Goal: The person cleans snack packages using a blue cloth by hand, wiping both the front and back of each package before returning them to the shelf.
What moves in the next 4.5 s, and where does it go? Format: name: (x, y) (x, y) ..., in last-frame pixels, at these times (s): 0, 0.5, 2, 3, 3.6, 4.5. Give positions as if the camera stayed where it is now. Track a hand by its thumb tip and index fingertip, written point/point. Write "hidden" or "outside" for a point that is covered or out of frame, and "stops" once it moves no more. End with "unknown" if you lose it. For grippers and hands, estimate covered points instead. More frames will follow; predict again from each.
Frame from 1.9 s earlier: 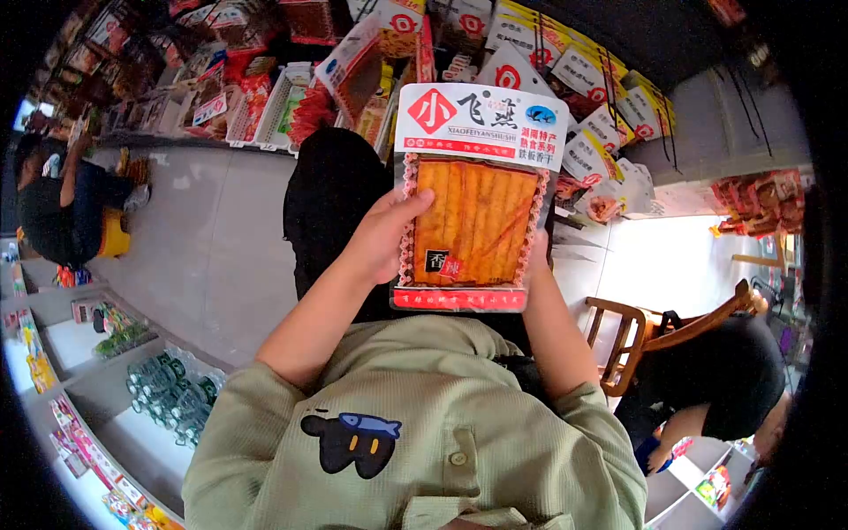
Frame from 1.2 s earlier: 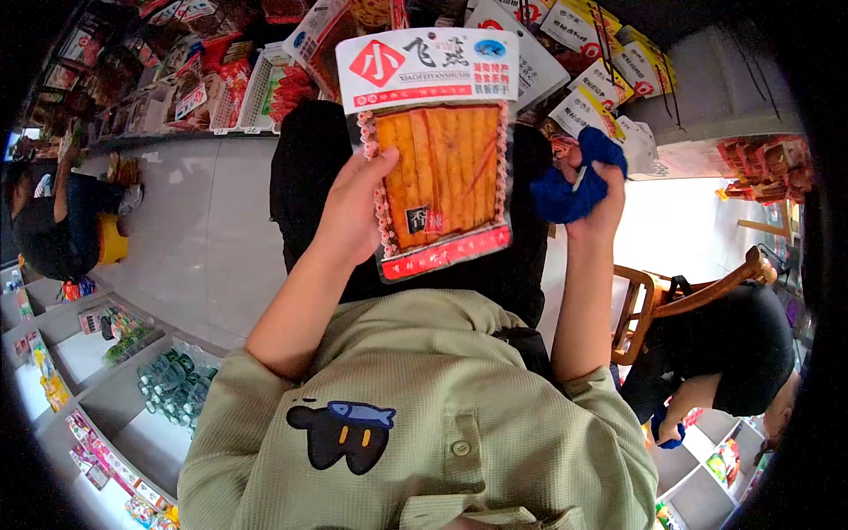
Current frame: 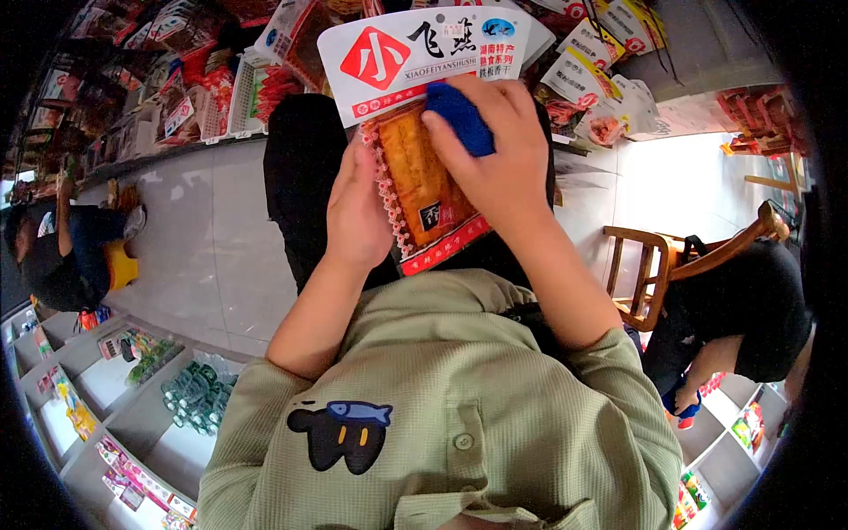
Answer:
orange tofu snack package with white header: (427, 139) (410, 144) (431, 180) (433, 179) (413, 141) (382, 117)
blue cloth: (461, 117) (513, 118) (456, 138) (518, 134) (458, 123) (456, 150)
left hand: (353, 139)/(388, 106) (328, 143)/(362, 109) (396, 155)/(390, 104) (385, 172)/(406, 156) (374, 141)/(421, 123) (334, 129)/(380, 105)
right hand: (445, 114)/(466, 78) (493, 102)/(505, 74) (447, 135)/(457, 92) (499, 120)/(507, 86) (450, 143)/(449, 99) (455, 153)/(460, 115)

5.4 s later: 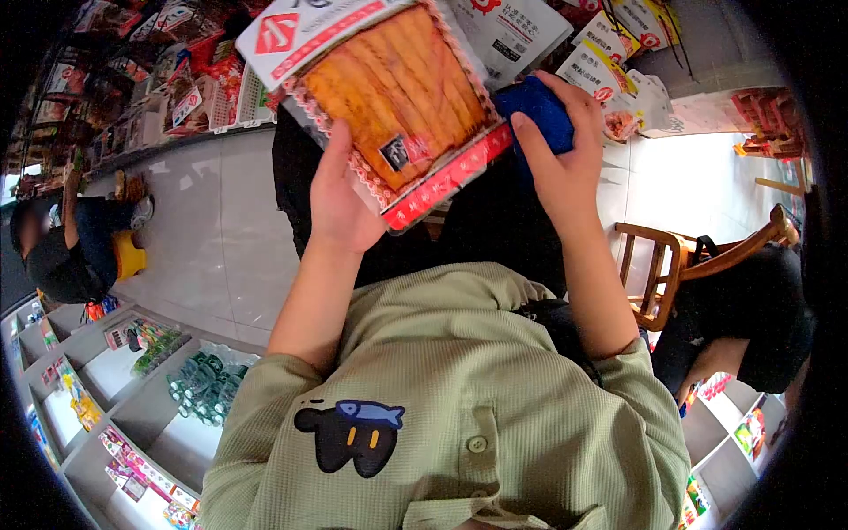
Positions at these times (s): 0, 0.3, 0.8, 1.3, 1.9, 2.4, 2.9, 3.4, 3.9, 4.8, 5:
orange tofu snack package with white header: (382, 90) (371, 77) (374, 79) (390, 96) (478, 134) (414, 114) (416, 129) (463, 93) (443, 147) (450, 181) (472, 172)
blue cloth: (534, 119) (462, 167) (450, 171) (567, 126) (561, 161) (434, 206) (483, 159) (424, 129) (505, 100) (471, 103) (525, 79)
left hand: (336, 115)/(388, 87) (327, 115)/(383, 83) (326, 121)/(377, 88) (335, 124)/(375, 102) (400, 145)/(392, 105) (392, 126)/(421, 105) (395, 130)/(394, 98) (450, 199)/(432, 143) (423, 163)/(379, 80) (438, 190)/(432, 111) (444, 193)/(420, 96)
right hand: (519, 121)/(540, 80) (442, 186)/(448, 135) (454, 171)/(458, 126) (565, 113)/(562, 86) (519, 158)/(519, 143) (423, 212)/(431, 184) (476, 155)/(488, 103) (411, 157)/(402, 111) (486, 104)/(495, 64) (458, 97)/(463, 69) (539, 50)/(553, 28)

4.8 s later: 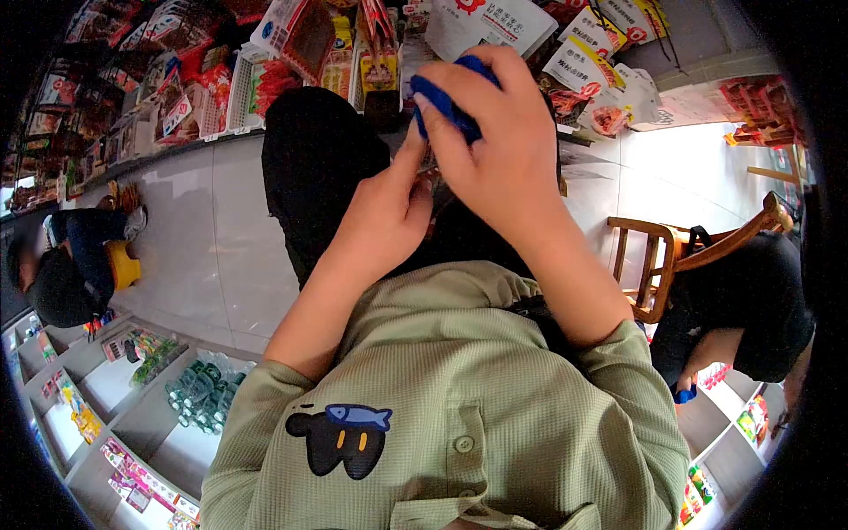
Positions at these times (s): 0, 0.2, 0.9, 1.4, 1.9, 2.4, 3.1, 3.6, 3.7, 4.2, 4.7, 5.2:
orange tofu snack package with white header: (437, 179) (458, 169) (439, 165) (432, 168) (409, 154) (413, 106) (402, 139) (386, 106) (387, 106) (375, 129) (394, 106) (348, 74)
blue cloth: (453, 101) (507, 74) (540, 116) (469, 120) (525, 89) (397, 153) (497, 107) (399, 185) (386, 212) (465, 140) (514, 128) (408, 174)
left hand: (425, 189)/(416, 111) (431, 191)/(404, 96) (417, 183)/(368, 82) (421, 185)/(394, 124) (364, 156)/(342, 115) (352, 131)/(377, 103) (318, 127)/(358, 97) (299, 129)/(333, 100) (297, 127)/(329, 100) (292, 125)/(329, 94) (371, 142)/(376, 107) (321, 123)/(347, 93)
right hand: (441, 95)/(444, 67) (519, 45)/(533, 22) (511, 102)/(524, 66) (465, 95)/(479, 69) (531, 69)/(546, 53) (386, 164)/(386, 127) (492, 81)/(509, 60) (392, 219)/(380, 180) (388, 226)/(373, 191) (460, 128)/(475, 77) (500, 95)/(514, 72) (394, 207)/(384, 174)

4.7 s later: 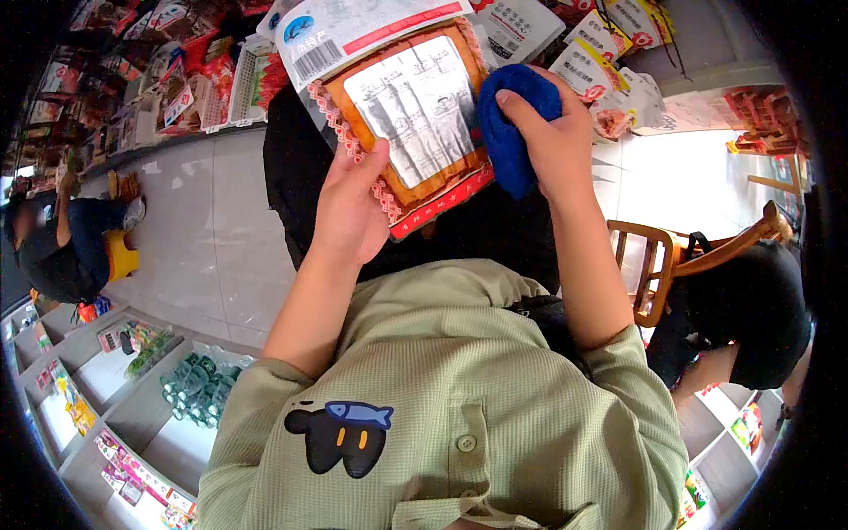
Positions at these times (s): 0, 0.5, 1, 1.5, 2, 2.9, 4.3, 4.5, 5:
orange tofu snack package with white header: (398, 99) (352, 66) (326, 38) (360, 48) (338, 118) (404, 113) (310, 6) (311, 5) (301, 10)
blue cloth: (517, 125) (410, 167) (415, 163) (553, 105) (464, 158) (488, 148) (313, 50) (311, 47) (303, 52)
left hand: (374, 134)/(379, 100) (324, 114)/(351, 86) (314, 85)/(322, 63) (306, 80)/(328, 64) (344, 121)/(376, 174) (321, 110)/(369, 96) (294, 37)/(302, 28) (293, 37)/(302, 25) (287, 38)/(298, 26)
right hand: (504, 92)/(518, 70) (395, 200)/(386, 167) (454, 143)/(422, 89) (537, 85)/(519, 61) (407, 106)/(394, 91) (477, 109)/(468, 101) (303, 49)/(308, 42) (302, 47)/(306, 39) (296, 53)/(301, 46)

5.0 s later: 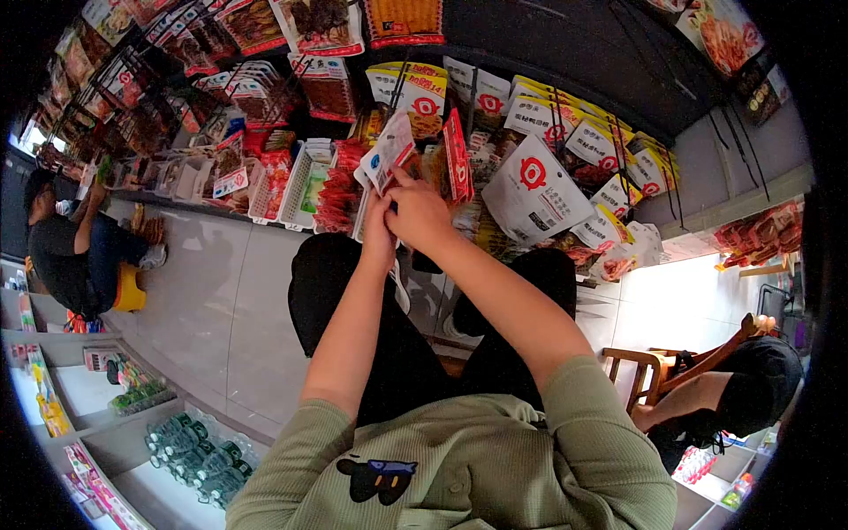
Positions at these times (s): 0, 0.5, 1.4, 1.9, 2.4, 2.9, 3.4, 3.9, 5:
blue cloth: (392, 207) (381, 219) (621, 326) (591, 321) (590, 263) (504, 106) (452, 48) (439, 45) (449, 155)
orange tofu snack package with white header: (404, 13) (404, 13) (404, 13) (404, 13) (404, 13) (404, 13) outside outside (352, 109)
left hand: (382, 190)/(388, 175) (368, 205)/(383, 200) (456, 258)/(459, 262) (487, 264)/(491, 267) (421, 193)/(430, 195) (339, 65)/(345, 52) (370, 17)/(352, 2) (371, 13)/(352, 4) (315, 109)/(325, 106)
right hand: (388, 207)/(391, 198) (383, 224)/(379, 212) (626, 305)/(623, 301) (602, 303)/(596, 307) (583, 229)/(581, 199) (494, 57)/(498, 38) (432, 10)/outside (425, 8)/(429, 11) (414, 90)/(417, 88)

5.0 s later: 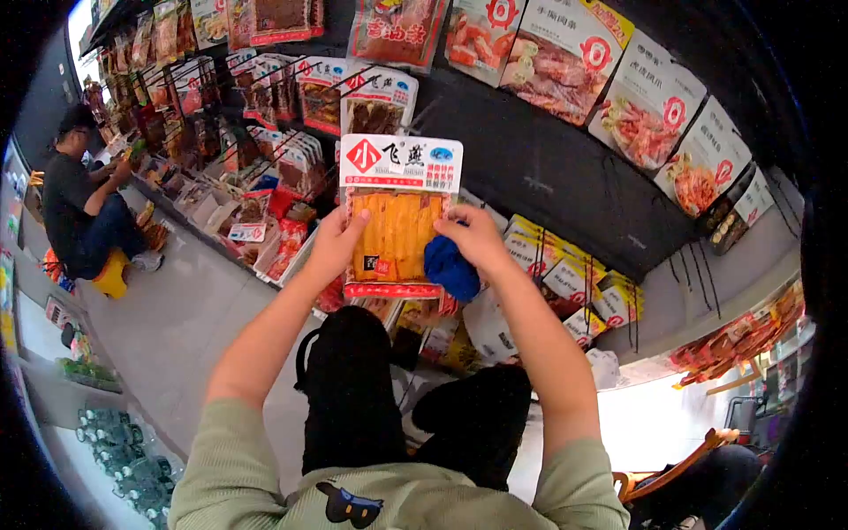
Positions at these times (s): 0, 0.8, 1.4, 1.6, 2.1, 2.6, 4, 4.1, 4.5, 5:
blue cloth: (450, 268) (503, 375) (442, 370) (477, 358) (477, 356) (428, 397) (457, 369) (444, 373) (423, 385) (476, 370)
orange tofu snack package with white header: (396, 219) (436, 356) (456, 383) (452, 382) (459, 357) (451, 354) (436, 333) (433, 335) (433, 334) (421, 327)
left hand: (366, 207)/(372, 206) (398, 333)/(417, 326) (399, 357)/(424, 350) (397, 355)/(427, 352) (393, 338)/(427, 321) (387, 336)/(420, 324) (398, 343)/(418, 328) (394, 342)/(414, 327) (385, 337)/(403, 323) (376, 333)/(392, 317)
right hand: (439, 215)/(440, 214) (511, 342)/(508, 337) (435, 386)/(451, 361) (467, 368)/(488, 344) (461, 372)/(481, 344) (408, 415)/(421, 387) (442, 385)/(461, 357) (430, 393)/(445, 365) (422, 400)/(432, 372) (478, 368)/(493, 342)

